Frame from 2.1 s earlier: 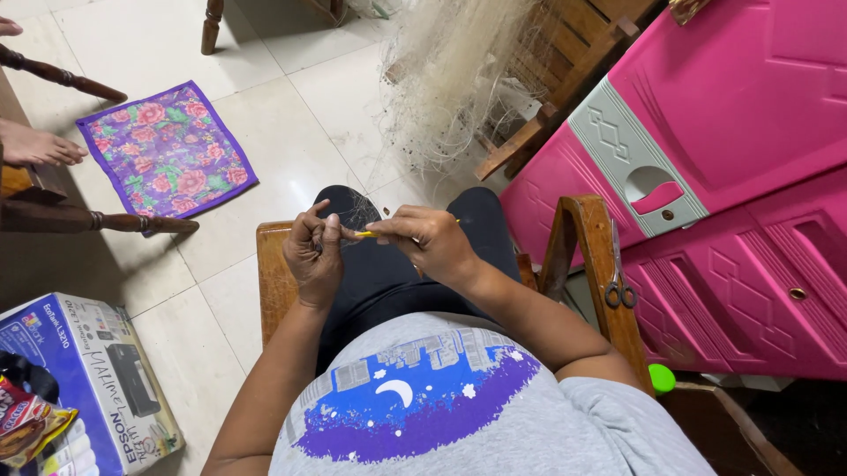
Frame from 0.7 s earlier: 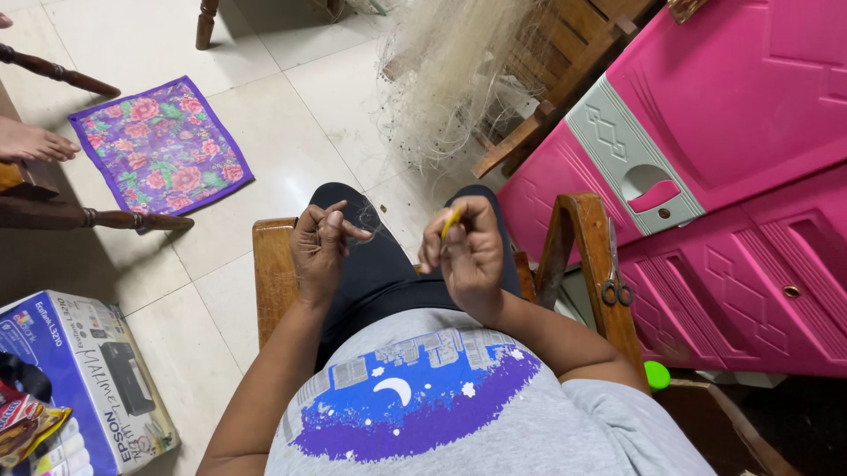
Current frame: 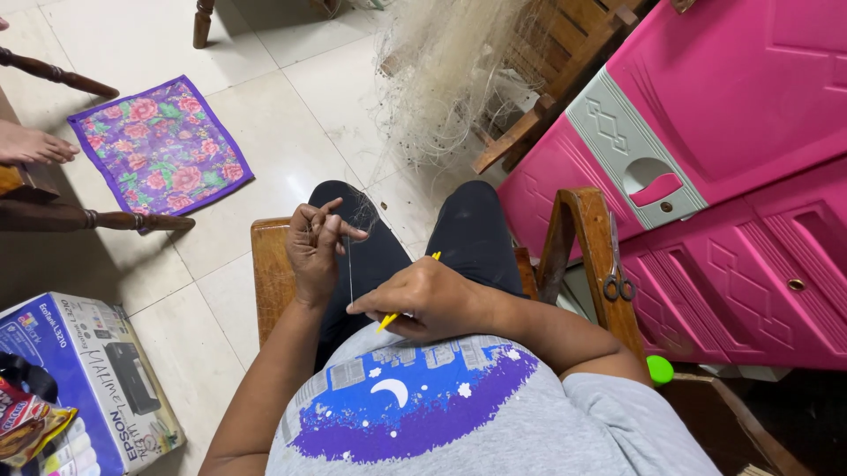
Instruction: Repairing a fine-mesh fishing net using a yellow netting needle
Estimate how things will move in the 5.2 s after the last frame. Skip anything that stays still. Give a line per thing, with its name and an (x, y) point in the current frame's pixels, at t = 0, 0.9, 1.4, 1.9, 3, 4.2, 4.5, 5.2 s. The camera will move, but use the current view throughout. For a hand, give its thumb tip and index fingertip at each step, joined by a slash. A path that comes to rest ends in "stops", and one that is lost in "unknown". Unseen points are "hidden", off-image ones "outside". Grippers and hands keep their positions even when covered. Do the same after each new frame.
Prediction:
yellow netting needle: (410, 290) (407, 269) (408, 103) (327, 100) (357, 201) (411, 235) (417, 233) (490, 267)
translucent fine-mesh fishing net: (439, 77) (445, 71) (456, 75) (455, 73) (446, 70) (458, 77) stops
left hand: (334, 216)/(325, 235) (290, 211)/(290, 224) (331, 219)/(331, 234) (328, 220)/(329, 231) (342, 222)/(318, 235) (381, 230)/(350, 245) (383, 228)/(350, 244) (344, 213)/(326, 233)
right hand: (373, 315)/(354, 311) (397, 277)/(379, 256) (362, 157)/(352, 176) (325, 169)/(331, 181) (355, 211)/(338, 208) (412, 253)/(412, 234) (427, 253)/(423, 233) (513, 237)/(485, 242)

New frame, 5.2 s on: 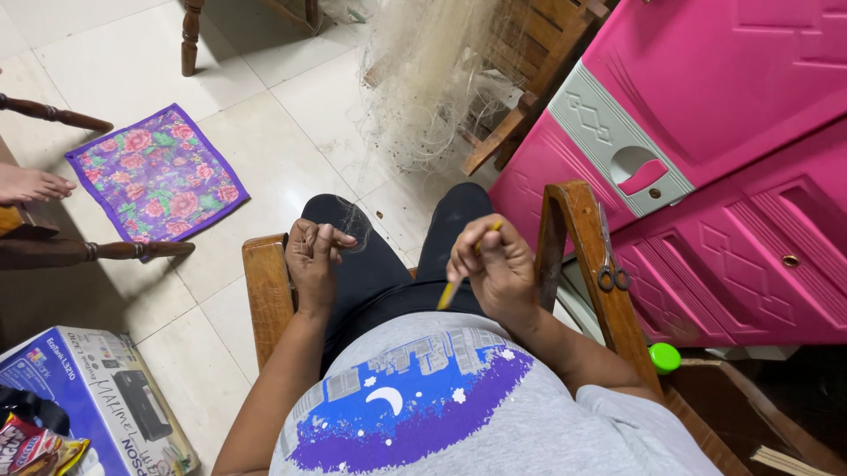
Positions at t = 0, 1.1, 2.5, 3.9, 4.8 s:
yellow netting needle: (468, 264) (354, 231) (336, 285) (373, 295) (375, 289)
left hand: (328, 223)/(312, 244) (287, 242)/(298, 239) (310, 236)/(327, 240) (330, 240)/(313, 239) (354, 236)/(350, 234)
right hand: (489, 233)/(463, 240) (354, 232)/(348, 225) (343, 338)/(327, 332) (328, 320)/(299, 300) (328, 309)/(301, 282)

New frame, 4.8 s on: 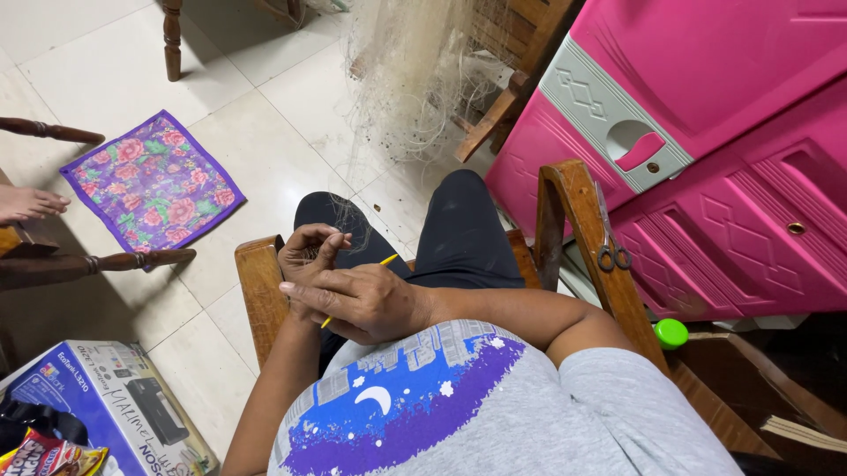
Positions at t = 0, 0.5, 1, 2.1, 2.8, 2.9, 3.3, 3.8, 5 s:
yellow netting needle: (360, 290) (361, 290) (366, 289) (393, 219) (348, 238) (350, 247) (396, 225) (403, 285) (406, 219)
left hand: (341, 234)/(337, 233) (342, 234)/(342, 212) (360, 251)/(360, 244) (320, 231)/(344, 237) (331, 239)/(351, 243) (335, 234)/(349, 237) (316, 231)/(344, 234) (328, 229)/(343, 233) (326, 227)/(329, 235)
right hand: (314, 313)/(283, 288) (318, 319)/(287, 288) (323, 318)/(292, 292) (363, 226)/(349, 206) (341, 253)/(333, 248) (351, 280)/(346, 273) (386, 228)/(376, 215) (368, 305)/(349, 304) (372, 220)/(366, 213)

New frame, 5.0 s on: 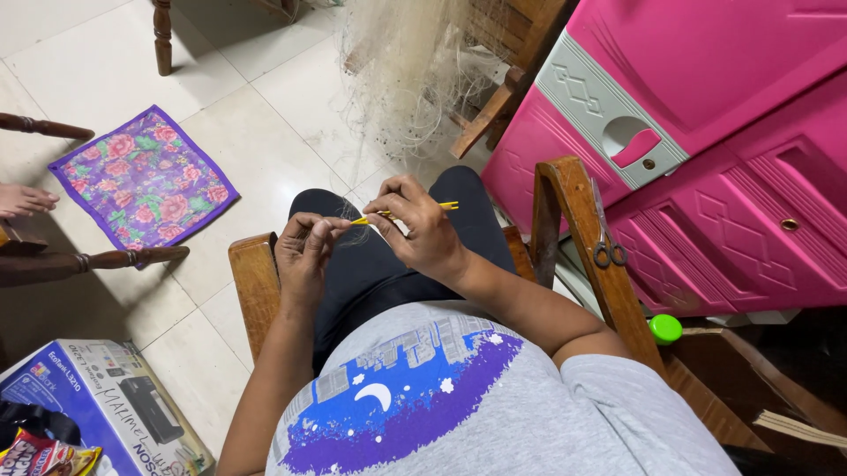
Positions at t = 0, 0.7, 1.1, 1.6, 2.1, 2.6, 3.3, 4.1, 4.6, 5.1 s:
yellow netting needle: (404, 214) (388, 223) (363, 242) (399, 227) (411, 242) (377, 228) (426, 226) (378, 178) (311, 172) (306, 217)
left hand: (322, 223)/(326, 230) (333, 226)/(337, 227) (355, 236)/(357, 238) (341, 229)/(344, 228) (349, 235)/(334, 216) (314, 229)/(320, 198) (300, 213)/(304, 211) (289, 218)/(291, 225) (293, 222)/(298, 227) (284, 223)/(289, 231)
right hand: (370, 215)/(363, 209) (357, 233)/(351, 228) (360, 253)/(360, 251) (389, 233)/(382, 220) (384, 250)/(370, 254) (366, 224)/(362, 227) (394, 236)/(396, 232) (399, 182)/(350, 151) (299, 196)/(312, 209) (319, 248)/(282, 242)

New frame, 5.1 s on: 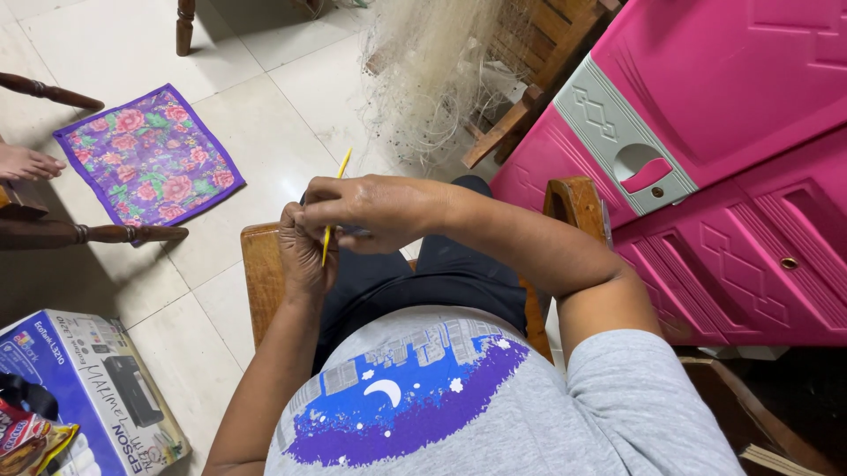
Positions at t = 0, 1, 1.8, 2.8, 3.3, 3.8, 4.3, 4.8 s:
yellow netting needle: (333, 208) (294, 85) (275, 72) hidden (306, 145) (335, 203) (358, 206) (318, 216)
translucent fine-mesh fishing net: (429, 77) (449, 57) (441, 58) (474, 56) (416, 65) (409, 74) stops
left hand: (303, 213)/(307, 221) (296, 227)/(298, 226) (304, 216)/(290, 214) (344, 168)/(317, 172) (313, 193)/(289, 201) (307, 199)/(284, 208) (314, 205)/(292, 209) (327, 213)/(302, 212)
right hand: (341, 240)/(308, 230) (265, 76)/(294, 63) (234, 55)/(278, 54) unknown

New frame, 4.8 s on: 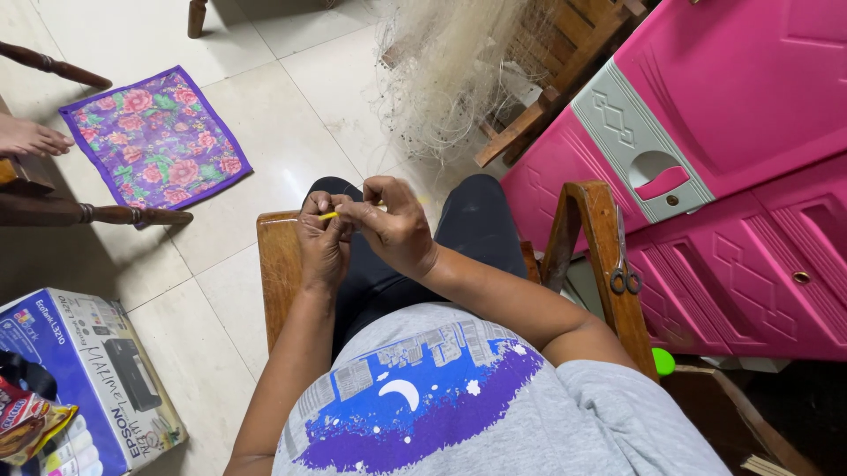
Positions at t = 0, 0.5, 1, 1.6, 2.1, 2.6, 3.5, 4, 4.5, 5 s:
yellow netting needle: (349, 212) (410, 206) (459, 252) (394, 271) (438, 248) (435, 250) (355, 220) (349, 109) (350, 147) (347, 169)
left hand: (350, 209)/(324, 206) (355, 203)/(329, 207) (352, 202)/(324, 207) (348, 199)/(320, 207) (336, 210)/(318, 208) (366, 210)/(331, 210) (337, 206)/(321, 215) (334, 204)/(325, 213) stops
right hand: (347, 211)/(340, 206) (413, 219)/(397, 213) (450, 277)/(433, 265) (391, 274)/(368, 246) (408, 248)/(384, 229) (408, 235)/(386, 216) (343, 225)/(336, 226) (339, 159)/(351, 175) (361, 174)/(348, 185) (355, 202)/(335, 207)

